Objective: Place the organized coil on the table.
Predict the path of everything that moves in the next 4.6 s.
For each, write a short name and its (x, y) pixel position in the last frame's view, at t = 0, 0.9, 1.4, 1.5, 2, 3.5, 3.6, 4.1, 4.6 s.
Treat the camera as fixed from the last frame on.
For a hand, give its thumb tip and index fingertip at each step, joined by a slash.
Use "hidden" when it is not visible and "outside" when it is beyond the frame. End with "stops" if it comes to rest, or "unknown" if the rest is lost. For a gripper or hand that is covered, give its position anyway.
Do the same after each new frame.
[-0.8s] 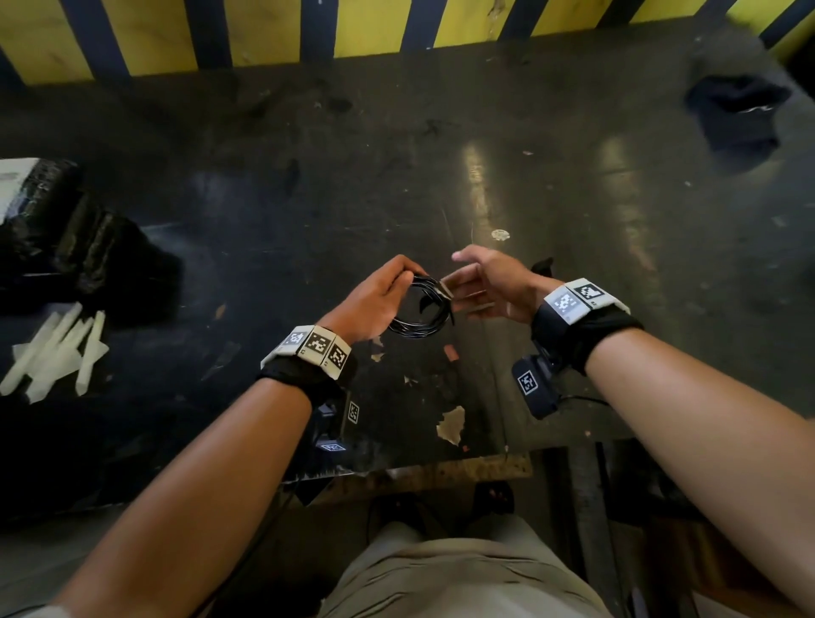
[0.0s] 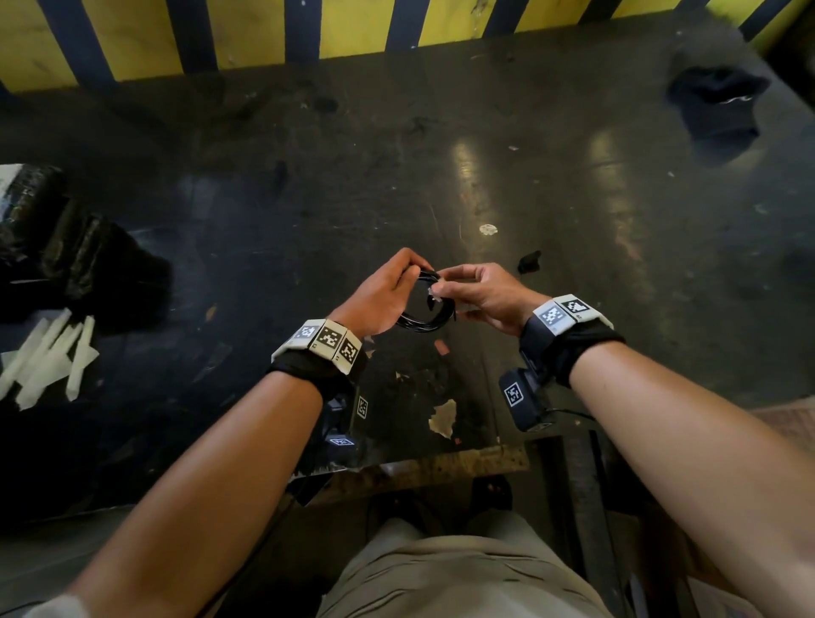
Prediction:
coiled black cable: (424, 302) (544, 294) (594, 283) (593, 286) (572, 276) (546, 293) (544, 298) (534, 310) (531, 306)
small black strap: (528, 262) (528, 262) (530, 260) (528, 260) (537, 278) (538, 298) (537, 303) (527, 311) hidden
left hand: (416, 267)/(424, 270) (533, 270)/(528, 270) (531, 267)/(520, 255) (527, 260)/(520, 255) (526, 285)/(527, 282) (527, 307)/(514, 290) (528, 309)/(516, 296) (527, 318)/(519, 313) (535, 309)/(515, 308)
right hand: (434, 290)/(432, 281) (556, 289)/(556, 275) (611, 280)/(611, 270) (609, 282)/(609, 273) (591, 272)/(587, 255) (561, 288)/(562, 275) (560, 294)/(560, 280) (551, 308)/(551, 291) (545, 307)/(547, 291)

